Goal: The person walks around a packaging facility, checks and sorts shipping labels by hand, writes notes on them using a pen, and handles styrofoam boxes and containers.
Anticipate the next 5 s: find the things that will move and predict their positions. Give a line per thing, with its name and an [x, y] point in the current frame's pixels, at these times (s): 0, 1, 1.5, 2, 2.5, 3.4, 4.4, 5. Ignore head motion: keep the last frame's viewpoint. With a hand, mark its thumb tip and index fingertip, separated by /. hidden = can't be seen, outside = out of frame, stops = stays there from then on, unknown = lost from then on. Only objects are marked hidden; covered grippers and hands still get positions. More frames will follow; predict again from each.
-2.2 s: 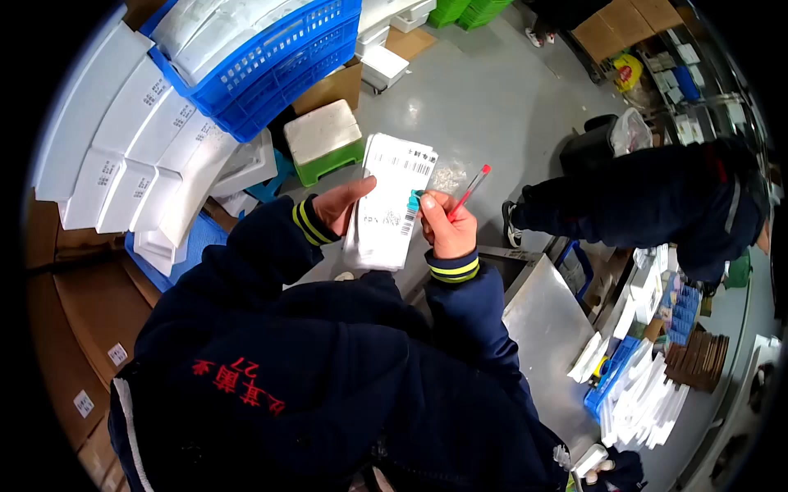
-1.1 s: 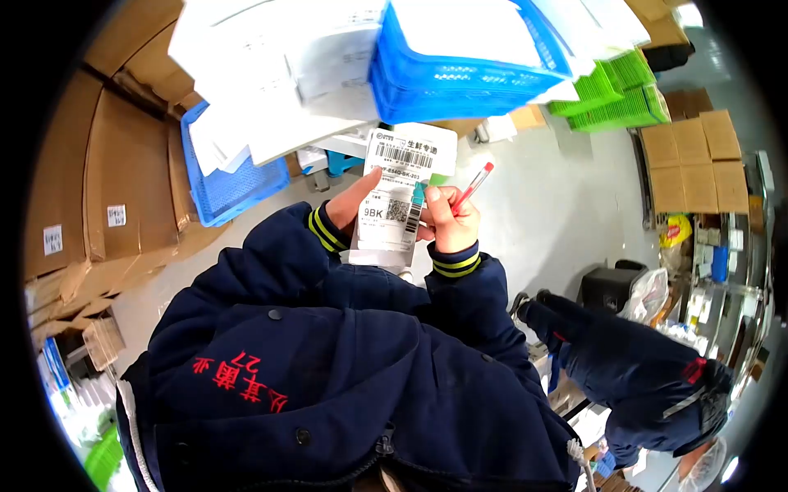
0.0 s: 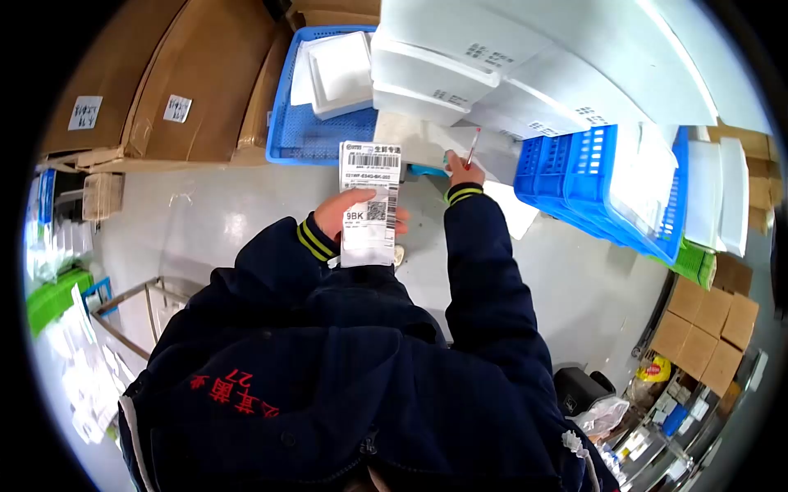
red pen: [473, 148] [522, 228] [562, 243] [513, 260] [478, 383] [317, 433] [337, 434] outside
teal binder clip: [446, 160] [468, 145] [468, 145] [468, 145] hidden hidden hidden hidden
bunch of shipping labels: [368, 205] [446, 239] [446, 222] [417, 215] [446, 325] [439, 375] [398, 438] [416, 468]
shipping label marked 9BK: [369, 203] [464, 229] [501, 233] [457, 238] [435, 362] [315, 405] [370, 434] [394, 462]
K14 shipping labels with blue clip: hidden hidden hidden hidden hidden [332, 474] [349, 436] outside
left hand: [372, 192]/[397, 191] [465, 211]/[484, 219] [461, 210]/[480, 209] [432, 220]/[456, 220] [445, 340]/[463, 338] [433, 373]/[434, 370] [376, 439]/[384, 437] [401, 467]/[396, 464]
right hand: [449, 151]/[449, 164] [489, 240]/[488, 237] [519, 247]/[530, 218] [479, 252]/[478, 243] [445, 371]/[451, 360] [318, 415]/[318, 409] [335, 425]/[331, 426] [355, 491]/[350, 490]

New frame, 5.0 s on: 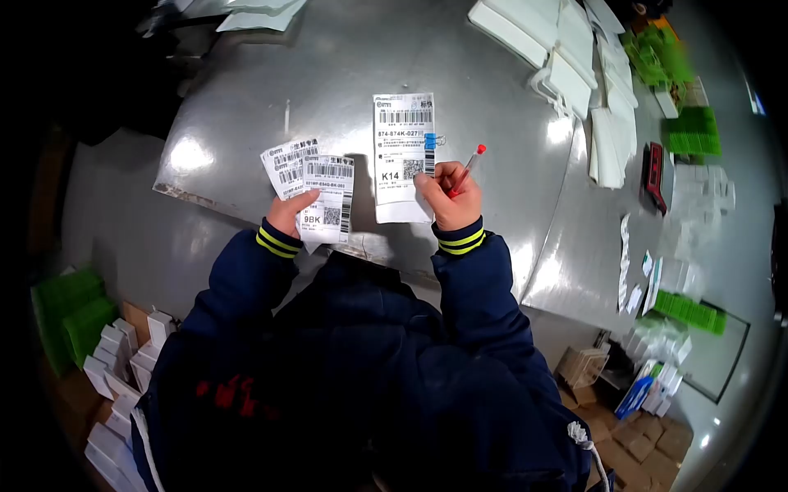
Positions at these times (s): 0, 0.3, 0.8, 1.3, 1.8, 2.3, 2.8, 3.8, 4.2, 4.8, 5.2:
red pen: [468, 170] [497, 210] [533, 257] [560, 300] [561, 368] [587, 394] [617, 389] [634, 389] [645, 382] [659, 361] [665, 350]
bunch of shipping labels: [289, 173] [332, 172] [447, 217] [518, 242] [569, 304] [603, 354] [637, 359] [649, 372] [660, 350] [665, 343] [671, 335]
shipping label marked 9BK: [326, 199] [360, 206] [460, 254] [513, 277] [549, 329] [588, 370] [627, 369] [642, 380] [652, 360] [658, 351] [665, 344]
K14 shipping labels with blue clip: [404, 157] [452, 188] [538, 271] [589, 308] [604, 373] [624, 405] [650, 390] [655, 393] [663, 381] [650, 388] [667, 379]
left hand: [316, 192]/[326, 178] [353, 196]/[366, 184] [478, 249]/[483, 228] [528, 276]/[532, 260] [558, 334]/[563, 324] [592, 373]/[595, 365] [631, 372]/[629, 369] [645, 382]/[643, 379] [655, 358]/[655, 356] [662, 349]/[660, 345] [668, 342]/[668, 338]
right hand: [421, 179]/[430, 176] [452, 208]/[461, 206] [502, 257]/[508, 255] [541, 292]/[535, 290] [556, 353]/[551, 348] [586, 385]/[582, 379] [617, 380]/[618, 368] [635, 389]/[638, 374] [647, 375]/[646, 373] [643, 385]/[642, 381] [664, 347]/[664, 345]

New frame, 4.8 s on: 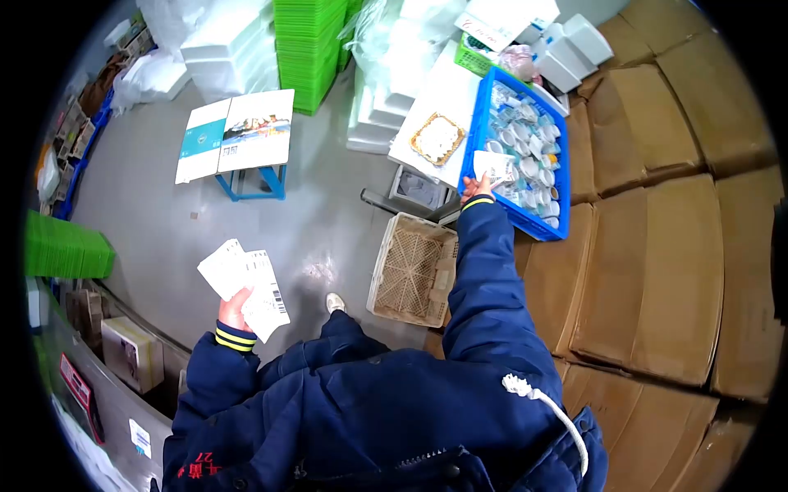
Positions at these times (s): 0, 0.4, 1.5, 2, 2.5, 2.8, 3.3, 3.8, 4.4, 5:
red pen: [295, 297] [271, 212] [151, 449] [149, 451] [144, 448] [166, 465] [118, 393] [75, 271] [47, 264] [56, 206]
bunch of shipping labels: [227, 272] [184, 284] [191, 490] [193, 488] [187, 485] outside [134, 426] [74, 304] [48, 291] [52, 224]
shipping label marked 9BK: [262, 295] [223, 287] [192, 465] [187, 462] [186, 464] [201, 481] [157, 427] [92, 308] [57, 296] [57, 237]
K14 shipping labels with blue clip: [494, 169] [434, 165] hidden hidden hidden hidden hidden hidden hidden hidden
left hand: [249, 287]/[251, 267] [207, 288]/[206, 269] [188, 476]/[183, 472] [185, 472]/[183, 471] [183, 472]/[181, 470] [198, 490]/[195, 488] [140, 422]/[137, 418] [81, 300]/[80, 296] [51, 288]/[52, 286] [54, 227]/[55, 221]
right hand: [481, 171]/[466, 178] [251, 246]/[249, 244] [175, 462]/[176, 459] [172, 461]/[173, 460] [165, 459]/[167, 459] [184, 473]/[185, 472] [134, 408]/[137, 407] [82, 286]/[85, 289] [52, 278]/[53, 280] [58, 218]/[59, 220]

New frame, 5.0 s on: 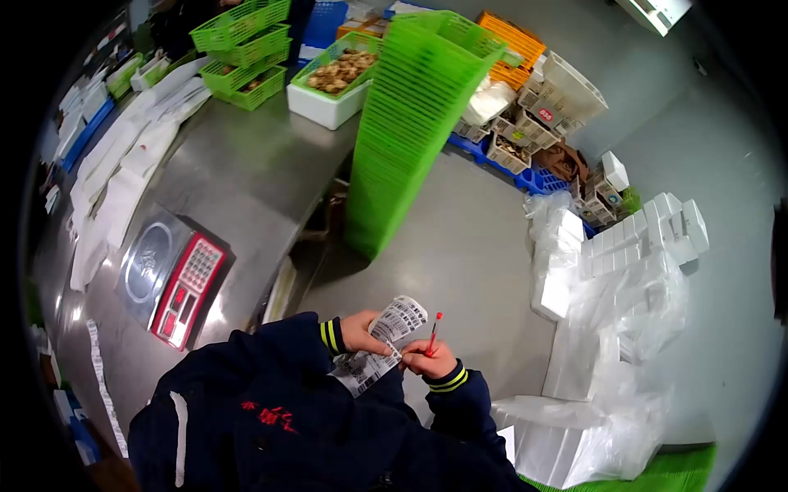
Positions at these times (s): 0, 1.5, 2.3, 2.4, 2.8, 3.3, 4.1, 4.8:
red pen: [433, 333] [533, 88] [430, 24] [415, 22] [365, 5] outside [252, 9] [201, 31]
bunch of shipping labels: [398, 321] [522, 74] [409, 21] [397, 18] [350, 5] [299, 0] [245, 14] [199, 38]
shipping label marked 9BK: [367, 367] [530, 76] [429, 15] [416, 11] outside outside outside [208, 19]
left hand: [389, 356]/[402, 334] [530, 82]/[526, 80] [421, 24]/[412, 23] [409, 20]/[400, 19] [362, 6]/[356, 6] outside/[305, 0] [252, 12]/[249, 13] [205, 35]/[200, 38]
right hand: [406, 358]/[401, 356] [525, 91]/[524, 92] [423, 29]/[422, 29] [408, 26]/[408, 26] [363, 7]/[363, 8] outside [253, 11]/[251, 12] [202, 33]/[200, 35]

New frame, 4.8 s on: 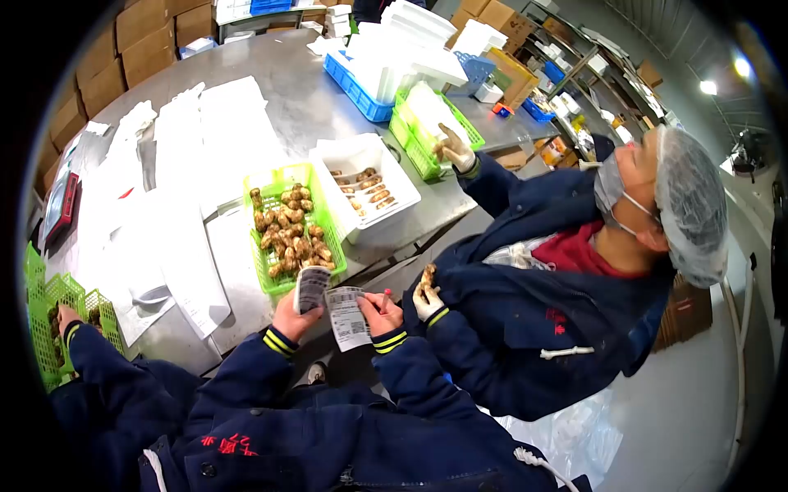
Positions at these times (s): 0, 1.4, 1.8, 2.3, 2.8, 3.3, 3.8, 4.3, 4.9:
red pen: [385, 299] [372, 240] [365, 237] [368, 233] [385, 249] [406, 348] [428, 443] outside outside
bunch of shipping labels: [310, 290] [295, 268] [299, 260] [293, 252] [331, 242] [423, 354] [484, 445] outside outside
shipping label marked 9BK: [348, 317] [367, 247] [365, 242] [363, 229] [386, 220] [396, 262] hidden hidden hidden
left hand: [320, 313]/[316, 295] [307, 282]/[303, 275] [311, 274]/[308, 266] [306, 262]/[304, 257] [343, 259]/[342, 255] [408, 369]/[416, 365] [470, 451]/[469, 451] outside outside
right hand: [362, 302]/[364, 297] [363, 245]/[366, 242] [362, 239]/[363, 235] [366, 232]/[372, 231] [383, 248]/[388, 252] [421, 453]/[432, 452] outside/[399, 491] outside outside

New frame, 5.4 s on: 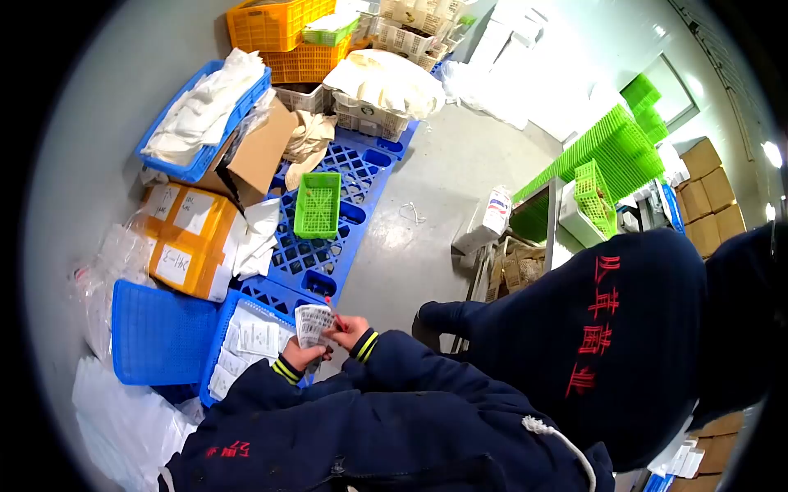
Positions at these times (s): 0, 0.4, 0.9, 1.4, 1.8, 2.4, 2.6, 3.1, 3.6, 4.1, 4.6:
red pen: [332, 311] [369, 200] [450, 131] [514, 122] [530, 92] [590, 121] [605, 130] [635, 150] [663, 210] [675, 255] [688, 298]
bunch of shipping labels: [313, 327] [359, 210] [438, 128] [508, 113] [523, 85] [570, 97] [592, 106] [630, 145] [660, 203] [678, 235] [695, 295]
left hand: [322, 349]/[325, 336] [368, 229]/[373, 224] [438, 138]/[441, 139] [508, 118]/[511, 120] [525, 92]/[527, 93] [571, 96]/[574, 104] [590, 105]/[591, 114] [628, 143]/[627, 150] [657, 199]/[656, 202] [677, 234]/[677, 238] [693, 291]/[693, 292]
right hand: [323, 333]/[325, 328] [373, 216]/[375, 216] [444, 135]/[444, 138] [509, 120]/[507, 122] [527, 91]/[527, 93] [572, 99]/[572, 99] [598, 107]/[598, 106] [634, 149]/[637, 149] [663, 207]/[664, 210] [676, 252]/[674, 251] [689, 294]/[687, 294]

